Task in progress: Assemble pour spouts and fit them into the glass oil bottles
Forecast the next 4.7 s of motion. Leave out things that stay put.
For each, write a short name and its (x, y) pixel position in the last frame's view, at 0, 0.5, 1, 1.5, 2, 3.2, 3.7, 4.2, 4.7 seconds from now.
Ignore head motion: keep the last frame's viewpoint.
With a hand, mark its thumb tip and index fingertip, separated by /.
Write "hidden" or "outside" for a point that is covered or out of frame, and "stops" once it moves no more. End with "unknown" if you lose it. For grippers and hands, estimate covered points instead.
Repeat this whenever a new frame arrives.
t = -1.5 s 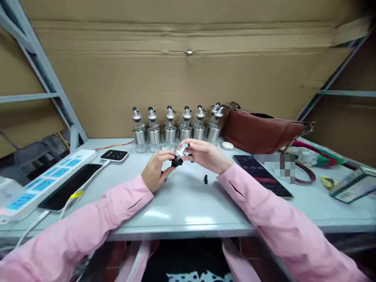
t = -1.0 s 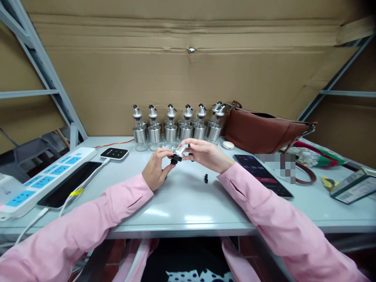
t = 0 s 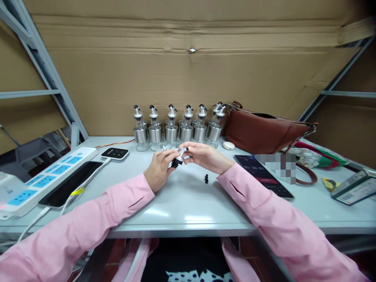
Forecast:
silver pour spout: (181, 154) (181, 154) (181, 154) (178, 157) (178, 157) (173, 157) (172, 158) (173, 160) (174, 162)
left hand: (173, 166)/(181, 154) (173, 164)/(179, 155) (174, 163)/(179, 156) (172, 168)/(180, 152) (173, 166)/(177, 156) (172, 166)/(167, 168) (170, 169)/(164, 170) (171, 171)/(165, 172) (171, 171)/(165, 174)
right hand: (187, 149)/(181, 148) (186, 149)/(181, 148) (186, 150)/(181, 149) (182, 151)/(177, 151) (181, 153)/(182, 152) (177, 166)/(174, 158) (176, 168)/(174, 160) (178, 171)/(175, 161) (179, 172)/(179, 164)

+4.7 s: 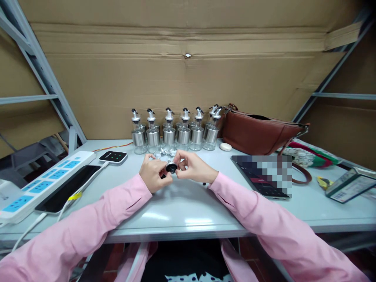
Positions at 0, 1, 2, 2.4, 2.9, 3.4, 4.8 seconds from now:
black spout lever: hidden hidden (191, 159) (189, 158) (190, 158) (191, 157) (175, 155)
left hand: (169, 174)/(163, 176) (169, 166)/(168, 160) (172, 170)/(178, 168) (174, 171)/(177, 160) (175, 171)/(175, 167) (173, 171)/(179, 159) (172, 169)/(176, 151)
right hand: (176, 174)/(177, 166) (173, 169)/(175, 161) (197, 155)/(190, 157) (194, 160)/(192, 165) (193, 165)/(193, 166) (193, 165)/(192, 166) (177, 163)/(180, 158)

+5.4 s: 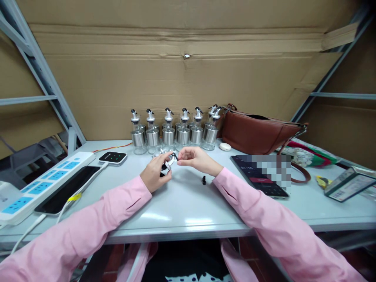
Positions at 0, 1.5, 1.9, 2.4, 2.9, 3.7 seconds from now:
silver pour spout: (169, 164) (169, 164) (171, 167) (172, 168) (173, 169) (173, 171)
black round stopper base: (164, 168) (165, 168) (167, 171) (168, 173) (168, 174) (168, 176)
black spout lever: (175, 156) (174, 157) (174, 159) (176, 158) (178, 160) (180, 164)
left hand: (169, 169)/(173, 154) (174, 170)/(173, 153) (176, 173)/(176, 155) (179, 175)/(178, 155) (179, 177)/(179, 156) (180, 180)/(181, 158)
right hand: (176, 165)/(179, 160) (174, 166)/(178, 161) (175, 164)/(170, 164) (179, 166)/(172, 164) (179, 169)/(172, 165) (185, 175)/(173, 170)

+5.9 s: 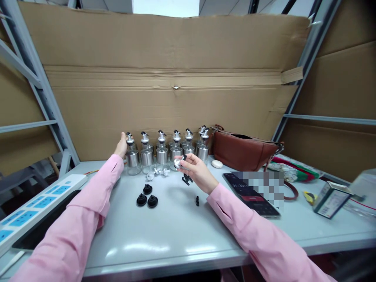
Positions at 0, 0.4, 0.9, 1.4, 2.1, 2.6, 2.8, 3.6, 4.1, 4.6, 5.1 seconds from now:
silver pour spout: (179, 162) (183, 159) (185, 158) (186, 156) (181, 163) (180, 164) (180, 163) (181, 165) stops
black round stopper base: hidden hidden hidden (184, 161) (180, 172) stops
black spout lever: (184, 158) (189, 154) (191, 153) (192, 149) (182, 153) (181, 155) (181, 155) (184, 156) stops
glass oil bottle with steel sleeve: hidden (110, 121) (173, 185) (177, 194) stops
left hand: (123, 129)/(134, 138) (127, 123)/(123, 107) (182, 181)/(185, 167) (185, 198)/(176, 176) (187, 198)/(177, 159) (186, 198)/(177, 162) stops
right hand: (180, 161)/(184, 161) (185, 156)/(190, 159) (187, 154)/(187, 150) (189, 153)/(192, 145) (186, 158)/(177, 146) (185, 162)/(178, 150) (186, 162)/(178, 150) (187, 165)/(182, 152) stops

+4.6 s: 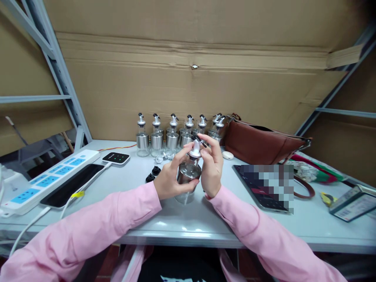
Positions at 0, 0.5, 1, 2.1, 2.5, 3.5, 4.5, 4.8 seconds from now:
silver pour spout: (196, 149) (196, 149) (196, 149) (195, 149) (195, 149) (189, 144) (139, 123) (140, 121)
black round stopper base: (194, 157) (194, 157) (194, 157) (193, 157) (193, 157) (189, 153) (139, 128) (141, 127)
black spout lever: (200, 141) (200, 141) (200, 142) (199, 141) (199, 143) (194, 138) (137, 116) (138, 116)
glass oil bottle with steel sleeve: (188, 178) (188, 178) (188, 178) (187, 178) (187, 178) (185, 170) (141, 145) (143, 144)
left hand: (197, 182)/(193, 146) (196, 182)/(192, 146) (196, 182)/(192, 146) (195, 182)/(191, 146) (195, 182)/(191, 145) (192, 174)/(183, 140) (144, 141)/(134, 122) (146, 145)/(134, 126)
right hand: (201, 149)/(198, 136) (202, 149)/(199, 137) (202, 149)/(207, 148) (201, 149)/(207, 149) (201, 149)/(205, 152) (201, 151)/(206, 136) (199, 153)/(200, 142) (198, 153)/(199, 142)

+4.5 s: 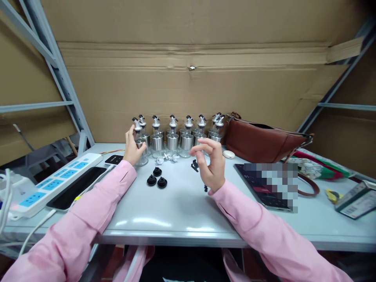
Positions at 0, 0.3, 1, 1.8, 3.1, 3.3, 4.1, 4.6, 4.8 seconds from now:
small black spout cap: hidden hidden hidden hidden (206, 183) (206, 183) (198, 177) stops
left hand: (145, 143)/(134, 125) (147, 147)/(134, 129) (147, 150)/(134, 134) (147, 160)/(143, 151) (175, 167)/(177, 171) (175, 169)/(178, 173) stops
right hand: (198, 153)/(198, 142) (197, 153)/(197, 143) (198, 153)/(196, 143) (197, 154)/(195, 143) (204, 177)/(201, 179) (210, 180)/(205, 182) (202, 176)/(197, 179) (202, 176)/(197, 178) (203, 173)/(197, 177)

